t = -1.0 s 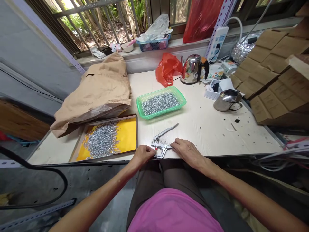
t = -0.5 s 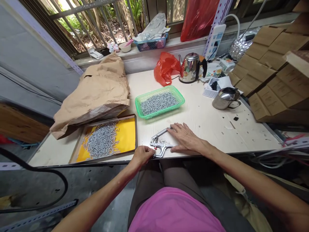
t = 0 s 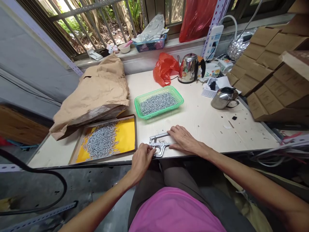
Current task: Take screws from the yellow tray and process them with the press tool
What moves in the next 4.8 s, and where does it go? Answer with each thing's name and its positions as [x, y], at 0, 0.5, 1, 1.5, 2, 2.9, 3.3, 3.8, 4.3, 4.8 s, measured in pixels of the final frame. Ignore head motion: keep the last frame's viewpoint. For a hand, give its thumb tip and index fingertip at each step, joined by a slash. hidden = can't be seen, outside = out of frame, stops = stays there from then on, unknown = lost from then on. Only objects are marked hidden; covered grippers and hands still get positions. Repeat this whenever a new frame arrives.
silver metal press pliers: [161, 143] [167, 139] [167, 138] [158, 141] [162, 141] [154, 147] [154, 147] [154, 147] [155, 143] [159, 140]
small silver screw: hidden hidden hidden hidden hidden hidden [116, 142] [112, 146] [146, 147] [152, 147]
left hand: [155, 149]/[153, 151] [168, 146]/[167, 136] [167, 142]/[165, 138] [180, 155]/[179, 144] [184, 165]/[180, 148] [115, 145]/[116, 147] [116, 143]/[117, 143] [111, 144]/[113, 145] [147, 148]/[146, 150] [155, 149]/[150, 152]
right hand: [170, 147]/[168, 135] [173, 146]/[170, 136] [172, 139]/[171, 137] [169, 126]/[170, 127] [150, 151]/[153, 152] [160, 112]/[157, 107] [131, 135]/[129, 135] [118, 140]/[117, 142] [163, 146]/[160, 144] [175, 145]/[170, 146]

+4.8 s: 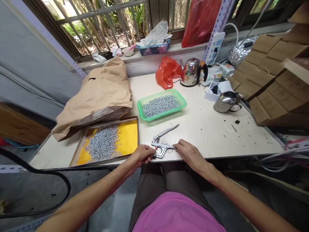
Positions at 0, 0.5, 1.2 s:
right hand: [179, 148]/[174, 149] [175, 151]/[171, 135] [174, 148]/[172, 138]

